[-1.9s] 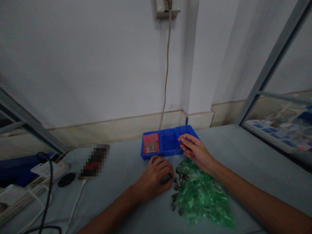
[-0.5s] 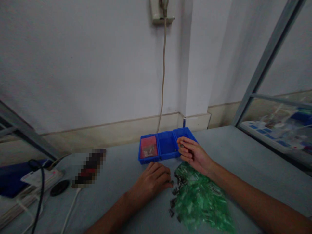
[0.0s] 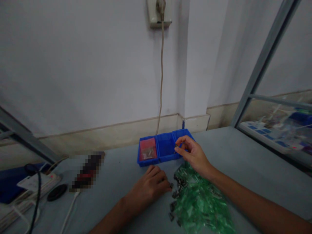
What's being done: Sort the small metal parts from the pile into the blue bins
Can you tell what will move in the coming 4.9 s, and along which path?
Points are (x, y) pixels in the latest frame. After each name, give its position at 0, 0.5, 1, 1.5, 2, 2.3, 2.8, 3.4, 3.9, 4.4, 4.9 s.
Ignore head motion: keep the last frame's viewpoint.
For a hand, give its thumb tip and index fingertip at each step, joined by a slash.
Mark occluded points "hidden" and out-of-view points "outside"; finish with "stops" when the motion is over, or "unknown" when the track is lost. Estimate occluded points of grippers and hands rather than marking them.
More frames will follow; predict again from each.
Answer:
left hand: (172, 190)/(168, 188) (173, 188)/(171, 184) (173, 187)/(172, 180) (173, 186)/(176, 182) (172, 185)/(171, 182) (171, 186)/(172, 182) (163, 176)/(162, 176) (161, 174)/(159, 172) stops
right hand: (175, 148)/(177, 144) (175, 148)/(176, 146) (175, 148)/(176, 146) (175, 148)/(177, 146) (175, 148)/(177, 146) (175, 148)/(177, 146) (175, 148)/(176, 146) (179, 142)/(178, 152) (179, 142)/(184, 156) (178, 144)/(177, 148) (177, 147)/(174, 147)

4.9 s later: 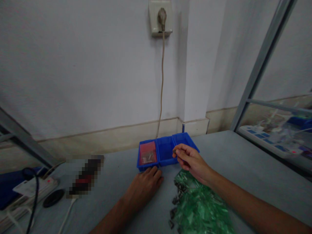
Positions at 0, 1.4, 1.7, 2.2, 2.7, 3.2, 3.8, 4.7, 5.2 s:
small metal part: (175, 151) (182, 150) (177, 150) (174, 153) (182, 150) (177, 150) (173, 155) (175, 151) (173, 158)
right hand: (177, 151)/(174, 151) (180, 145)/(185, 157) (178, 149)/(177, 152) (175, 156)/(175, 153) (179, 147)/(184, 157) (178, 148)/(178, 150) (172, 156)/(174, 155) (176, 150)/(175, 154) (172, 159)/(173, 157)

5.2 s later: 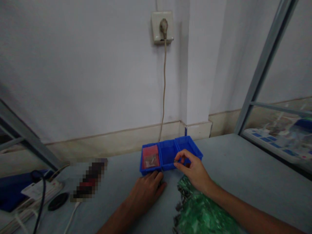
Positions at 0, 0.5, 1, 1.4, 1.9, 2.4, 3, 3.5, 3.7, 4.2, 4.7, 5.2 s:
small metal part: (175, 162) (179, 158) (182, 155) (177, 158) (182, 155) (180, 154) (177, 156) (183, 154) (182, 153) (177, 153) (164, 155) (164, 155)
right hand: (175, 163)/(176, 161) (179, 156)/(179, 161) (182, 151)/(180, 157) (176, 159)/(180, 157) (182, 149)/(183, 161) (181, 151)/(181, 156) (176, 157)/(178, 157) (182, 150)/(185, 163) (183, 149)/(183, 156) (178, 155)/(176, 151) (174, 192)/(178, 187) (177, 187)/(175, 186)

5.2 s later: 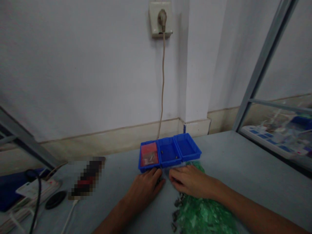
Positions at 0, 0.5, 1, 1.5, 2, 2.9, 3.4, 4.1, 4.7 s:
small metal part: (175, 181) (174, 157) (178, 153) (176, 153) (181, 151) (175, 155) (179, 151) (174, 156) (177, 153)
right hand: (175, 185)/(173, 184) (175, 155)/(175, 155) (179, 151)/(176, 151) (177, 153)/(177, 153) (181, 146)/(182, 156) (174, 157)/(177, 156) (180, 149)/(179, 150) (174, 159)/(173, 155) (178, 151)/(175, 153)

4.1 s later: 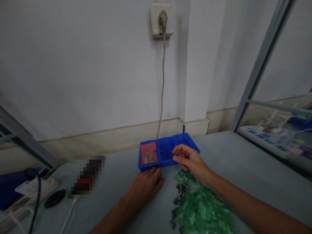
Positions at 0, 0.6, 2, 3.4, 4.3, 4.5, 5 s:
small metal part: (174, 155) (177, 152) (178, 153) (173, 161) (183, 150) (181, 151) (175, 156)
right hand: (174, 157)/(173, 153) (178, 150)/(175, 151) (179, 150)/(178, 156) (172, 163)/(175, 161) (181, 146)/(185, 158) (180, 146)/(181, 155) (174, 157)/(179, 157)

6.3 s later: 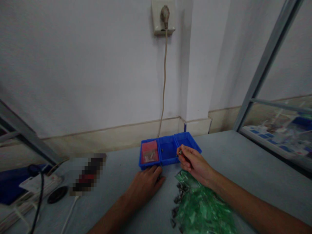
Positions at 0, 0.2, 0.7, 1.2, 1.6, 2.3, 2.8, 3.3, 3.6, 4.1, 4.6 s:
right hand: (182, 146)/(178, 153) (182, 145)/(182, 156) (179, 147)/(185, 157) (175, 154)/(184, 158) (174, 156)/(181, 155) (177, 154)/(177, 151) (177, 155)/(176, 152) (179, 149)/(176, 151) (180, 148)/(178, 151) (180, 147)/(180, 149) (179, 149)/(176, 149)

